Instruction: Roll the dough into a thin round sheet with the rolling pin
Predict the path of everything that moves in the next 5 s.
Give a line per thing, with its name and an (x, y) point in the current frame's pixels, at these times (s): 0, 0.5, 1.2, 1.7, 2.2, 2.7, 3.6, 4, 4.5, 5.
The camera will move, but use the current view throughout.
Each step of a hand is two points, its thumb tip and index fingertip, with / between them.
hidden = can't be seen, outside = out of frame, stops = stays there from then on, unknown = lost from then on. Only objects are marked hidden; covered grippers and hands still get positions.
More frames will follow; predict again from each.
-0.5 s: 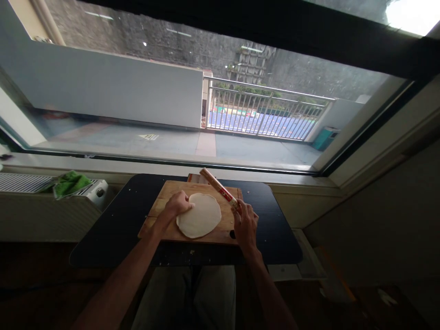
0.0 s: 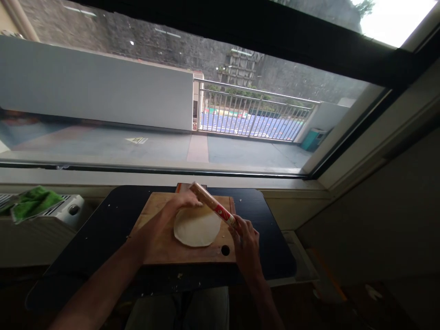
wooden rolling pin with red label: (217, 207) (199, 234) (194, 228) (198, 215) (196, 234) (198, 223) (200, 220) (201, 213) (204, 197) (204, 202)
flat round dough sheet: (198, 228) (207, 227) (205, 223) stops
right hand: (233, 226)/(230, 217) (222, 239)/(215, 229) (215, 213)/(215, 202) (219, 200)/(216, 190) (224, 229)/(223, 217) (221, 208)/(222, 199) (217, 212)/(218, 200) (217, 202)/(218, 192) (215, 188)/(213, 180) (218, 199)/(218, 191)

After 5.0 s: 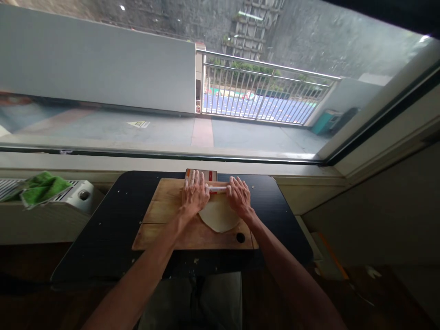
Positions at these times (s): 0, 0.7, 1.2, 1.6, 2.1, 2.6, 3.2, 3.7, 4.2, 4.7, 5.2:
wooden rolling pin with red label: (215, 189) (212, 206) (234, 160) (239, 158) (232, 158) (231, 159) (226, 162) (213, 168) (211, 170) stops
left hand: (207, 185)/(205, 172) (205, 199)/(206, 201) (205, 178)/(207, 182) (209, 187)/(213, 186) (209, 188)/(213, 185) (210, 189)/(215, 188) (214, 191)/(216, 194) (214, 190)/(215, 195) (214, 191)/(218, 193) stops
right hand: (230, 185)/(230, 177) (229, 210)/(226, 202) (241, 179)/(242, 177) (233, 174)/(237, 179) (230, 177)/(233, 179) (230, 178)/(233, 179) (227, 179)/(230, 180) (223, 187)/(228, 187) (220, 188)/(228, 189) (222, 188)/(227, 189) (224, 188)/(228, 189)

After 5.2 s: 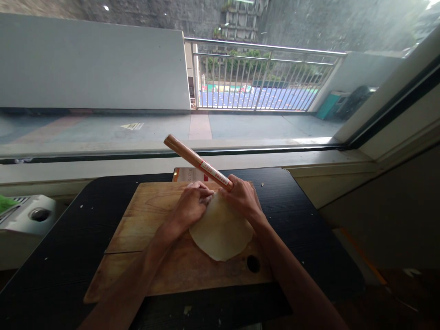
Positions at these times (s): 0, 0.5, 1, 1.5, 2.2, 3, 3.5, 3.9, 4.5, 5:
wooden rolling pin with red label: (201, 164) (199, 168) (196, 170) (202, 166) (212, 212) (216, 192) (218, 196) (218, 190) (217, 188) (219, 194)
left hand: (210, 196)/(216, 195) (212, 193)/(216, 190) (212, 194)/(217, 191) (210, 191)/(211, 192) (182, 186)/(187, 181) (194, 171)/(192, 159) (200, 186)/(194, 169) (199, 175)/(192, 159) (202, 176)/(197, 163) (202, 182)/(196, 166)
right hand: (223, 188)/(228, 191) (220, 191)/(229, 192) (217, 190)/(226, 192) (221, 186)/(225, 186) (241, 214)/(246, 218) (233, 172)/(232, 162) (236, 187)/(233, 171) (232, 177)/(233, 160) (230, 178)/(231, 162) (233, 182)/(234, 167)

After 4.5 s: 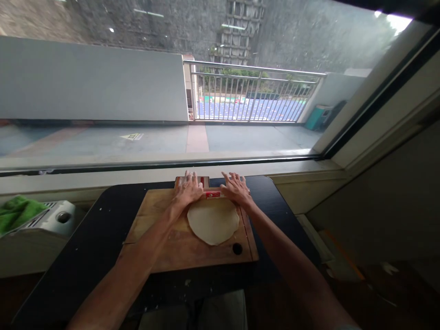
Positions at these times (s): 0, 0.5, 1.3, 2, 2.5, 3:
right hand: (222, 184)/(223, 172) (225, 188)/(226, 175) (225, 189)/(225, 177) (222, 179)/(223, 170) (220, 171)/(220, 167) (222, 187)/(222, 176)

